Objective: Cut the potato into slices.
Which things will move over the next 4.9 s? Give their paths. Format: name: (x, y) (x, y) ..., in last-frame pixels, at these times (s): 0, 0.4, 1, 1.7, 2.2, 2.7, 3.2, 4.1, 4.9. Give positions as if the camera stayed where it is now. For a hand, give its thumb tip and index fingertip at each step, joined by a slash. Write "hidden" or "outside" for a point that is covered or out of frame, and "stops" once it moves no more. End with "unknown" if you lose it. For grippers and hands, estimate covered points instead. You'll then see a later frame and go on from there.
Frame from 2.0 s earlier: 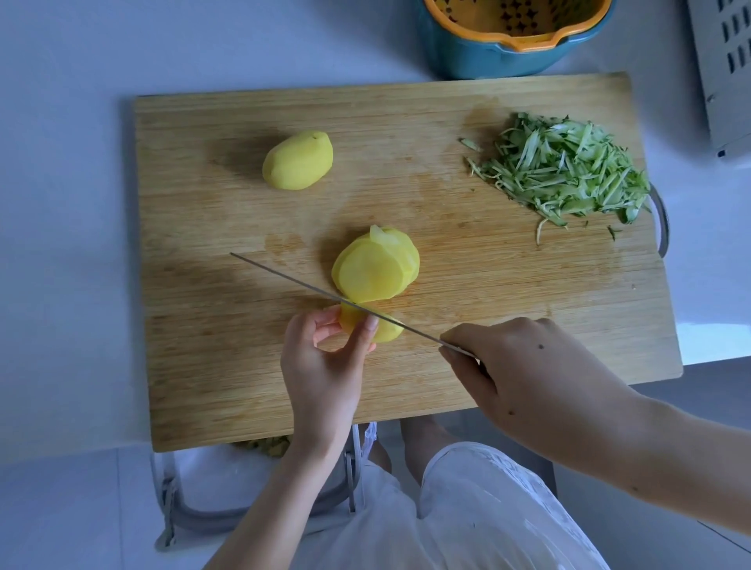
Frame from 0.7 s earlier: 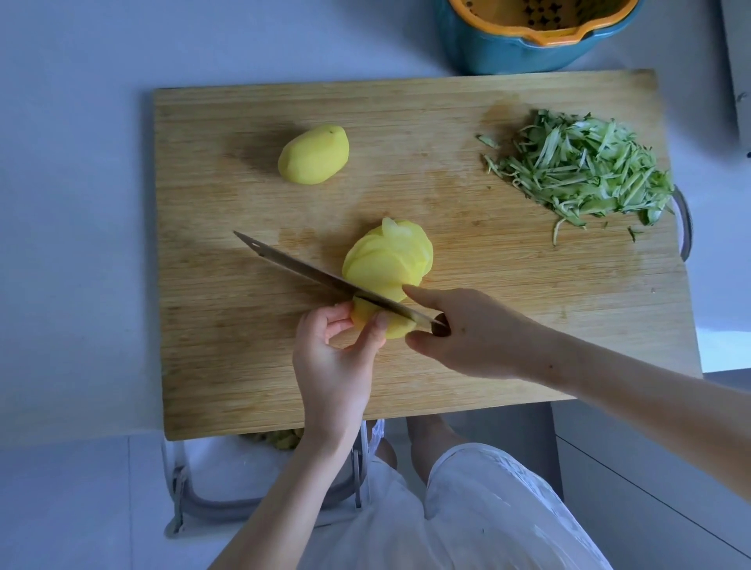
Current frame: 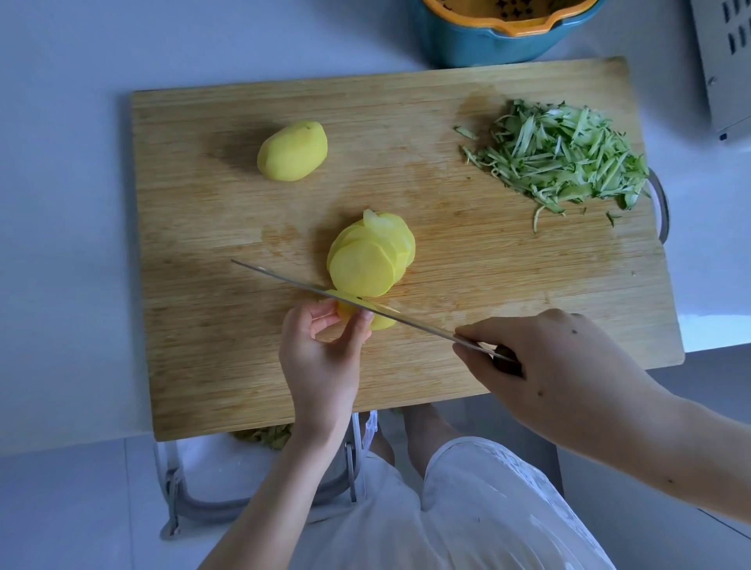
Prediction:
steel kitchen cleaver: (387, 314) (382, 305) (335, 290) (334, 288) (375, 307) (365, 306) (331, 290) (328, 298) (377, 307)
right hand: (460, 338)/(468, 358) (444, 329)/(452, 352) (395, 307)/(428, 336) (372, 329)/(355, 273) (434, 333)/(448, 356) (417, 321)/(423, 336) (379, 305)/(404, 327) (384, 339)/(358, 298) (438, 335)/(486, 375)

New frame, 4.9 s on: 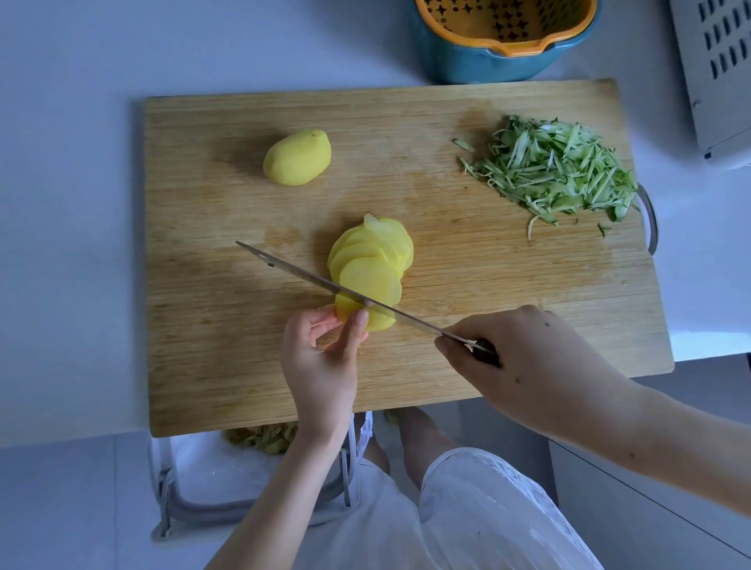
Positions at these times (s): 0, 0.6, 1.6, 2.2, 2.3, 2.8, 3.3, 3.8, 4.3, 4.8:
steel kitchen cleaver: (375, 304) (376, 311) (332, 296) (334, 298) (337, 295) (362, 300) (356, 299) (331, 296) (335, 292) (357, 295)
right hand: (434, 332)/(479, 371) (435, 332)/(449, 360) (379, 313)/(403, 310) (370, 326)/(370, 316) (384, 323)/(408, 353) (427, 330)/(476, 378) (418, 324)/(461, 360) (383, 313)/(407, 342) (393, 322)/(381, 361) (429, 337)/(472, 363)

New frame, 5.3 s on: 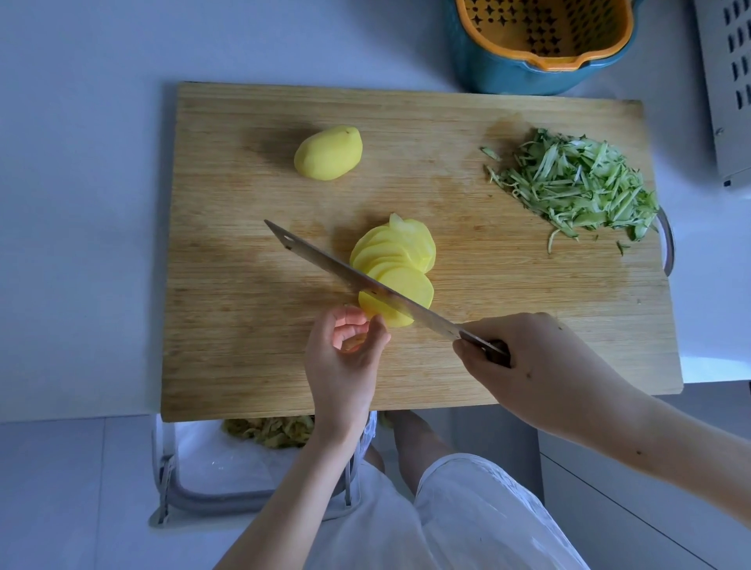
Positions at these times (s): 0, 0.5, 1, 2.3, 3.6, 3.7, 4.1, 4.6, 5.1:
steel kitchen cleaver: (385, 294) (383, 285) (374, 289) (349, 293) (371, 289) (367, 288) (353, 286) (345, 290) (346, 290)
right hand: (455, 339)/(474, 383) (455, 330)/(499, 357) (444, 325)/(489, 352) (402, 321)/(385, 313) (450, 336)/(484, 361) (446, 333)/(480, 358) (429, 326)/(458, 352) (405, 320)/(426, 347) (401, 346)/(376, 310)

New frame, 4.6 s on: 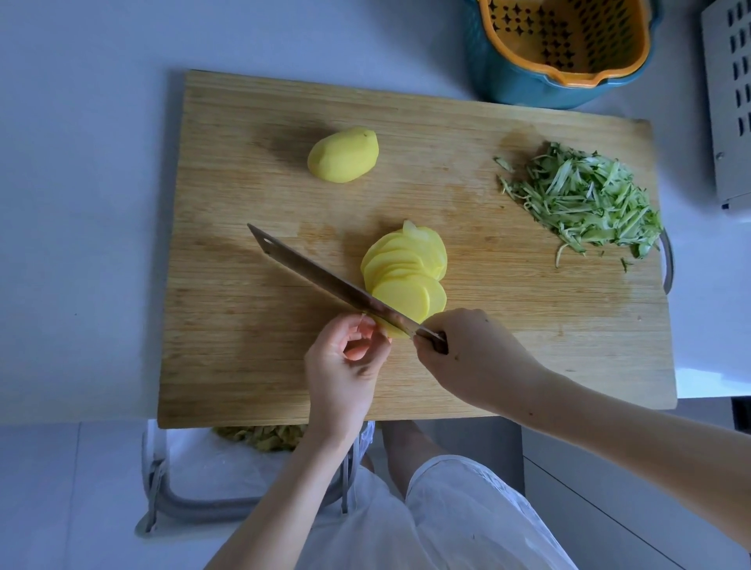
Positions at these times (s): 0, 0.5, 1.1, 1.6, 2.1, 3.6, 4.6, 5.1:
steel kitchen cleaver: (358, 297) (360, 298) (389, 297) (385, 303) (378, 302) (381, 306) (385, 296) (388, 291)
right hand: (418, 331)/(439, 360) (415, 358)/(390, 320) (451, 348)/(497, 389) (445, 353)/(487, 391) (439, 353)/(476, 393) (445, 355)/(484, 389) (443, 351)/(483, 382) (447, 344)/(480, 371)

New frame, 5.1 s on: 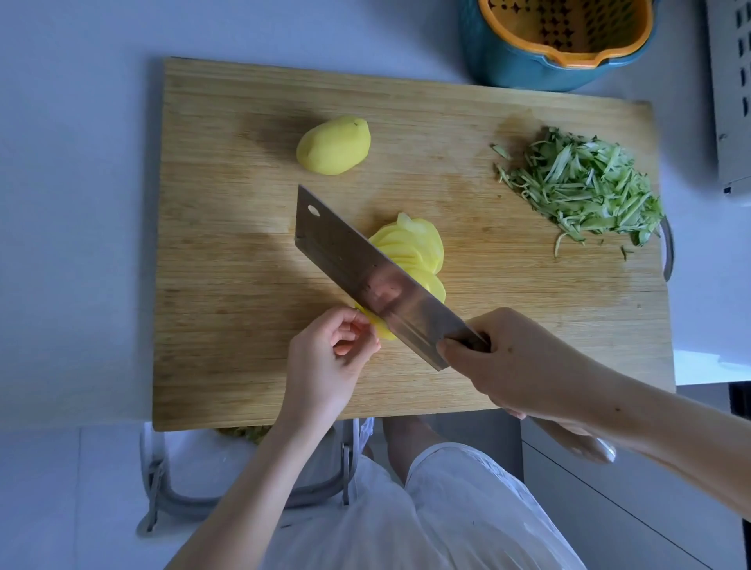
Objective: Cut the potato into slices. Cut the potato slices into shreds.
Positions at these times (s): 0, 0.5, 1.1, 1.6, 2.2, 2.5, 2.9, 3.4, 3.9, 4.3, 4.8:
steel kitchen cleaver: (383, 288) (382, 284) (352, 274) (394, 261) (464, 241) (442, 258) (423, 265) (435, 264) (412, 253) (422, 259) (429, 262)
sliced peeled potato: (410, 261) (410, 259) (404, 268) (416, 250) (411, 264) (405, 276) (404, 303) (401, 310) stops
left hand: (375, 333)/(372, 332) (373, 335)/(372, 330) (374, 340)/(371, 335) (389, 320)/(373, 329) (423, 287)/(408, 246) (418, 287)/(394, 259) (393, 258)/(375, 254) (393, 254)/(391, 254) (394, 257)/(390, 245) (393, 259)/(388, 252) (392, 258)/(387, 253)
right hand: (444, 342)/(478, 369) (442, 335)/(470, 366) (401, 333)/(433, 360) (439, 322)/(473, 357) (499, 298)/(519, 330) (480, 317)/(491, 341) (468, 312)/(476, 328) (483, 314)/(501, 347) (460, 296)/(480, 331) (472, 306)/(486, 337) (470, 309)/(496, 345)

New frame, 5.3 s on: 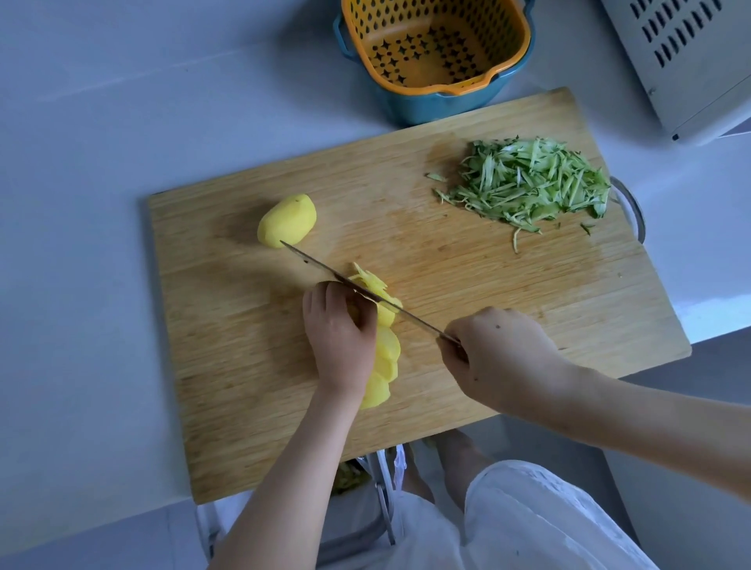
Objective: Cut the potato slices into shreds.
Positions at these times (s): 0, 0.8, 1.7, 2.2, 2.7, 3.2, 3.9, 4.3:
steel kitchen cleaver: (378, 297) (379, 300) (365, 297) (373, 310) (377, 316) (377, 310) (368, 294) (390, 307)
left hand: (359, 296)/(353, 298) (342, 304)/(342, 311) (352, 303)/(348, 303) (352, 300)/(347, 297) (348, 302)/(346, 298) (346, 305)/(345, 301) (342, 307)/(346, 312) (335, 305)/(344, 314)
right hand: (431, 325)/(461, 352) (437, 332)/(463, 358) (421, 326)/(443, 353) (428, 336)/(457, 363) (431, 341)/(459, 368) (433, 337)/(463, 364) (421, 326)/(444, 350) (449, 346)/(481, 376)

